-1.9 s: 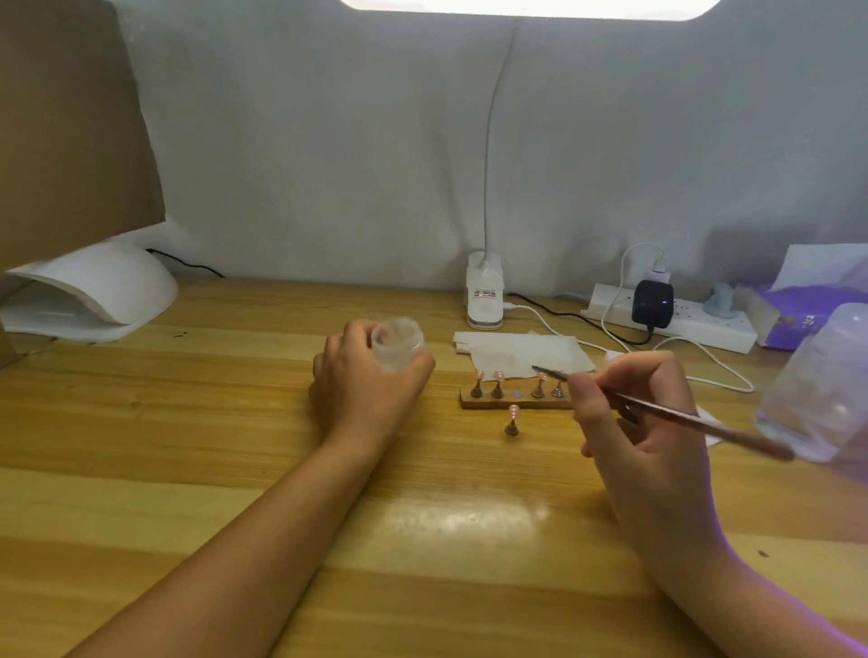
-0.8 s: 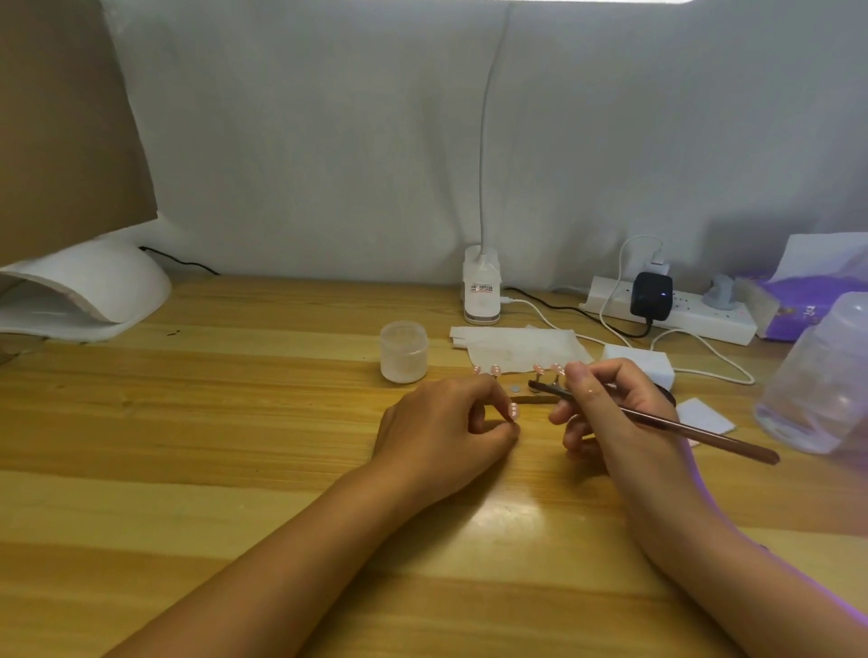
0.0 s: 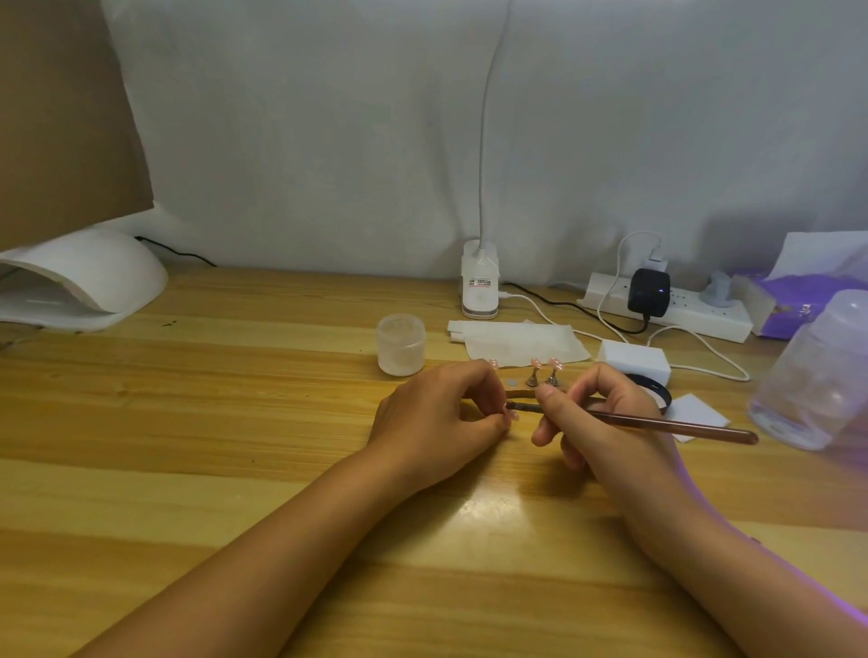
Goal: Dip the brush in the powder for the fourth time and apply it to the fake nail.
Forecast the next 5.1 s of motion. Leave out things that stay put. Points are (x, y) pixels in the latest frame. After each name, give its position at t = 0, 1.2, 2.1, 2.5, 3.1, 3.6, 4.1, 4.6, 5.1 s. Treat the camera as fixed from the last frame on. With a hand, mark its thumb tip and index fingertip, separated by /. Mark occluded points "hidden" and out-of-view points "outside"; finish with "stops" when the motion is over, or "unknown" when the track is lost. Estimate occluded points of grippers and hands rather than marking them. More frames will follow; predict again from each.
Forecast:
copper-handled nail brush: (632, 421) (626, 437) (628, 440) (624, 442) (621, 441) (640, 427) (629, 432) stops
right hand: (539, 385)/(554, 402) (524, 405)/(541, 402) (517, 420)/(540, 414) (519, 412)/(534, 408) (518, 408)/(533, 406) (540, 384)/(549, 385) (534, 394)/(542, 394) (530, 416)/(541, 411) (525, 413)/(537, 410)

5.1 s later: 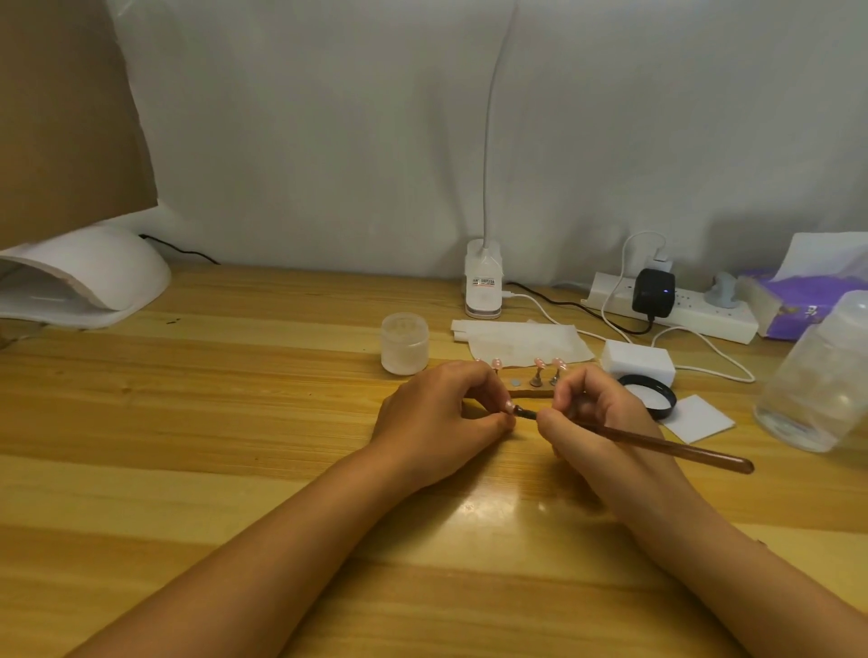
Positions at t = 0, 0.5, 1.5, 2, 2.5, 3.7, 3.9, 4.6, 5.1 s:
copper-handled nail brush: (633, 438) (636, 437) (629, 446) (629, 442) (643, 420) (653, 426) (634, 430) (631, 436) (630, 436)
right hand: (529, 413)/(542, 409) (533, 404)/(543, 397) (519, 420)/(534, 412) (524, 416)/(534, 406) (547, 385)/(556, 397) (547, 392)/(557, 400) (535, 393)/(545, 402) stops

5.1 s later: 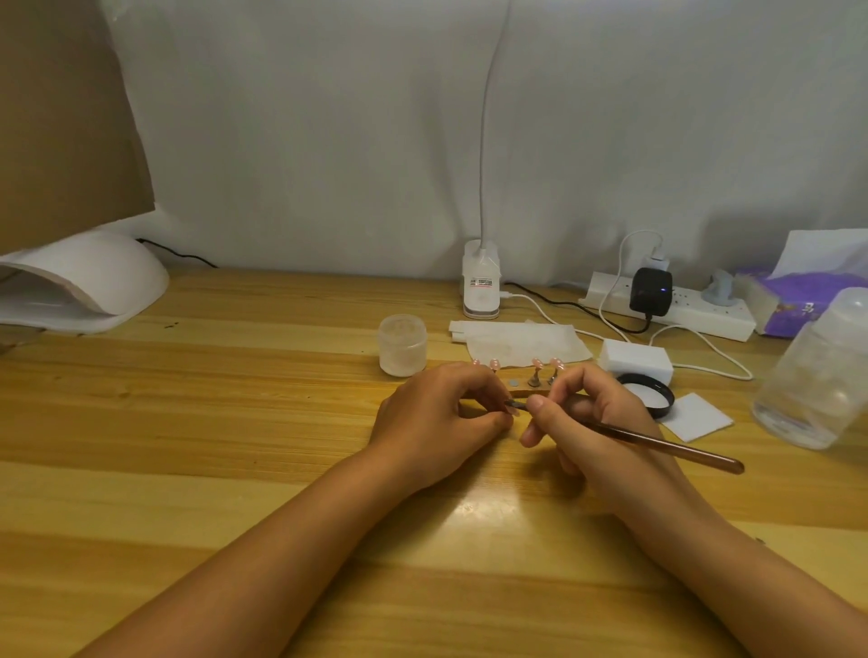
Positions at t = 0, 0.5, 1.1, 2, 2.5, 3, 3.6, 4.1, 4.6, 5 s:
copper-handled nail brush: (628, 436) (630, 434) (633, 431) (640, 434) (635, 435) (633, 438) (633, 438) (626, 441) (637, 437) (651, 438)
right hand: (528, 397)/(539, 402) (529, 392)/(539, 399) (533, 391)/(543, 397) (540, 410)/(551, 412) (536, 412)/(549, 414) (532, 411)/(544, 413) (531, 410)/(541, 413) (518, 410)/(531, 399) (528, 406)/(540, 399) (547, 380)/(552, 377)

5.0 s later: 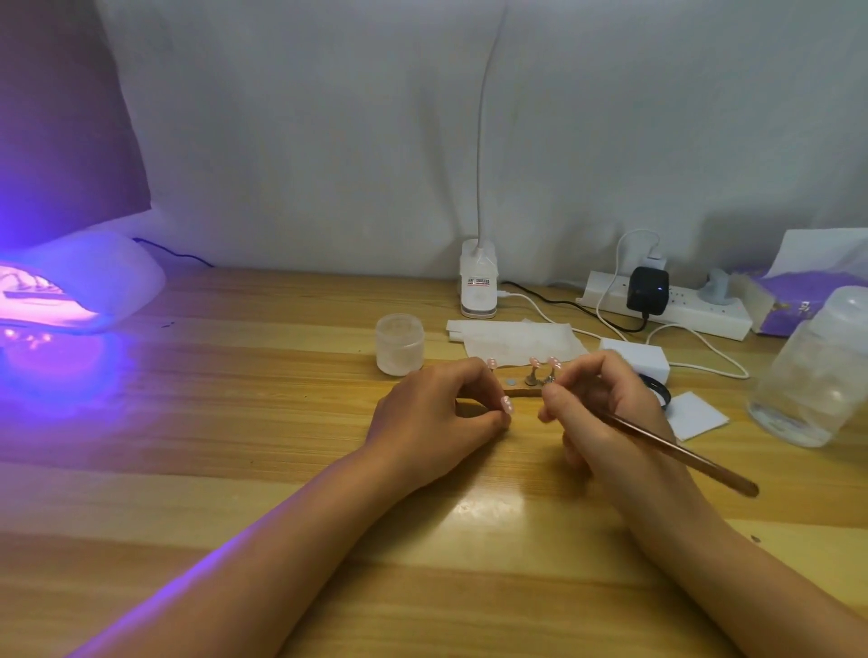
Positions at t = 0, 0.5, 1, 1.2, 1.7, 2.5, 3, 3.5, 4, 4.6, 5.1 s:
copper-handled nail brush: (647, 437) (595, 443) (613, 434) (613, 435) (600, 439) (592, 444) (594, 434) (598, 433) (597, 436) (582, 454) (586, 448)
wooden nail holder bar: (513, 389) (513, 389) (510, 389) (510, 389) (517, 399) (518, 413) (519, 412) (517, 409) (516, 402) (504, 388) (515, 388)
pink fake nail on metal stand: (506, 406) (520, 401) (547, 381) (547, 383) (539, 389) (533, 398) (531, 398) (527, 394) (517, 384) (504, 368) (504, 366)
pink fake nail on metal stand: (532, 370) (532, 370) (533, 371) (532, 371) hidden hidden (560, 399) (554, 394) (552, 391) (525, 414) (525, 408)
left hand: (514, 415)/(508, 407) (520, 414)/(521, 401) (488, 388)/(461, 353) (483, 393)/(463, 354) (487, 410)/(501, 377) (498, 417)/(513, 391) (504, 418)/(513, 390) (498, 410)/(505, 387) (489, 398)/(490, 382) (477, 382)/(462, 366) (522, 421)/(523, 407)
right hand: (544, 379)/(548, 376) (514, 413)/(527, 372) (537, 388)/(552, 356) (538, 393)/(553, 359) (529, 404)/(540, 364) (521, 410)/(530, 371) (540, 409)/(544, 363) (550, 399)/(553, 361) (542, 401)/(551, 362) (513, 423)/(522, 378) (512, 417)/(532, 374)

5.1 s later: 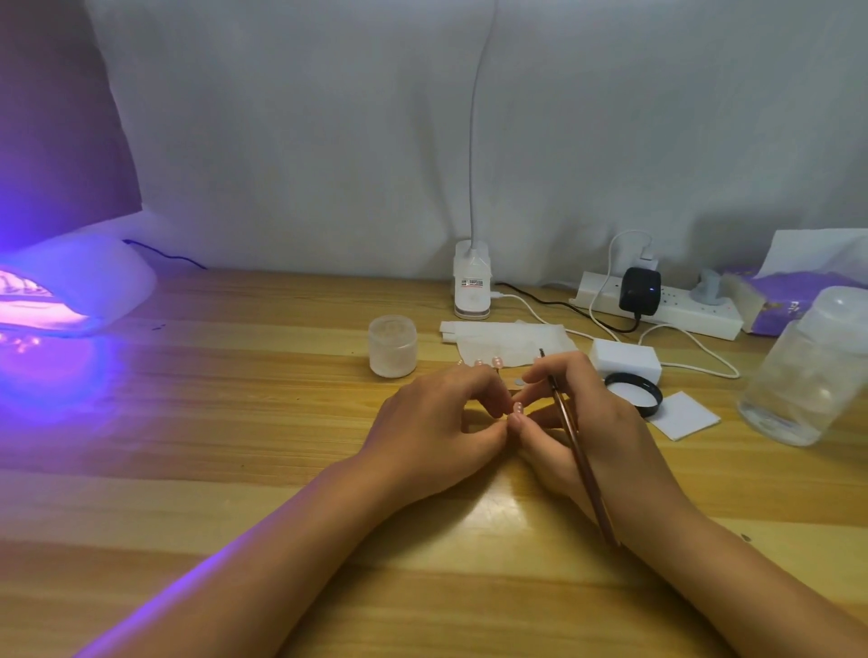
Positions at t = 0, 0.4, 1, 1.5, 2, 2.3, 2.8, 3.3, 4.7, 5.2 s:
copper-handled nail brush: (578, 449) (607, 435) (646, 421) (632, 432) (640, 425) (629, 436) stops
right hand: (505, 419)/(524, 375) (549, 369)/(536, 353) (543, 379)/(554, 400) (525, 402)/(540, 414) (534, 378)/(542, 397) (518, 403)/(532, 409) (523, 398)/(534, 387) (517, 401)/(532, 405) (513, 416)/(530, 419) (516, 404)/(530, 409)

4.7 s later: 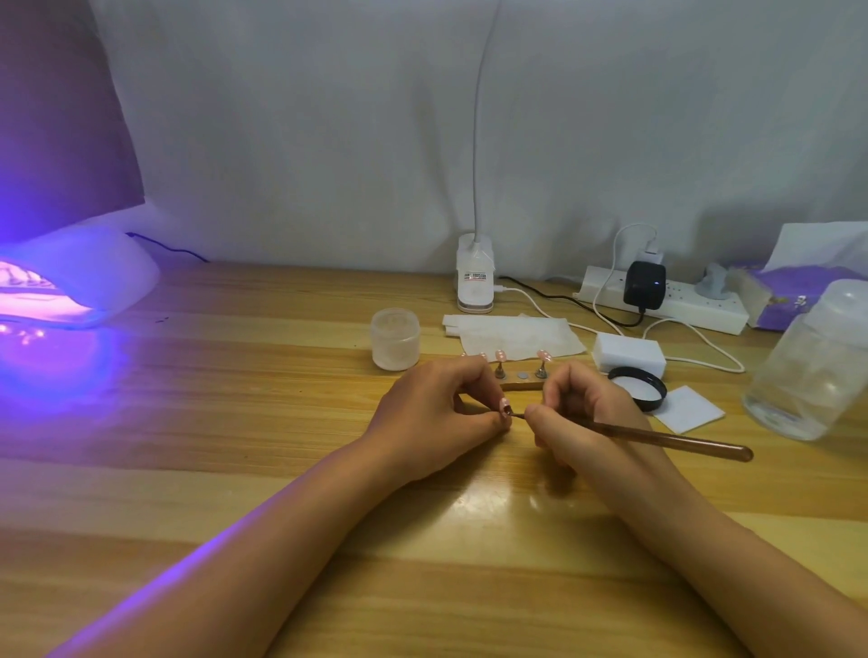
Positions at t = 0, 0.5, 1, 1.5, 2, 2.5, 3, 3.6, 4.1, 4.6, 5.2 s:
copper-handled nail brush: (631, 434) (628, 431) (635, 419) (636, 420) (646, 415) (639, 412) (637, 414) (640, 414) (634, 419) (628, 423) (652, 419)
right hand: (516, 409)/(533, 412) (519, 397)/(533, 402) (531, 384)/(540, 398) (530, 397)/(538, 409) (542, 379)/(547, 395) (538, 392)/(547, 399) (536, 392)/(546, 401) (535, 400)/(546, 405) (529, 393)/(541, 400) (523, 388)/(535, 395) (540, 391)/(554, 396)

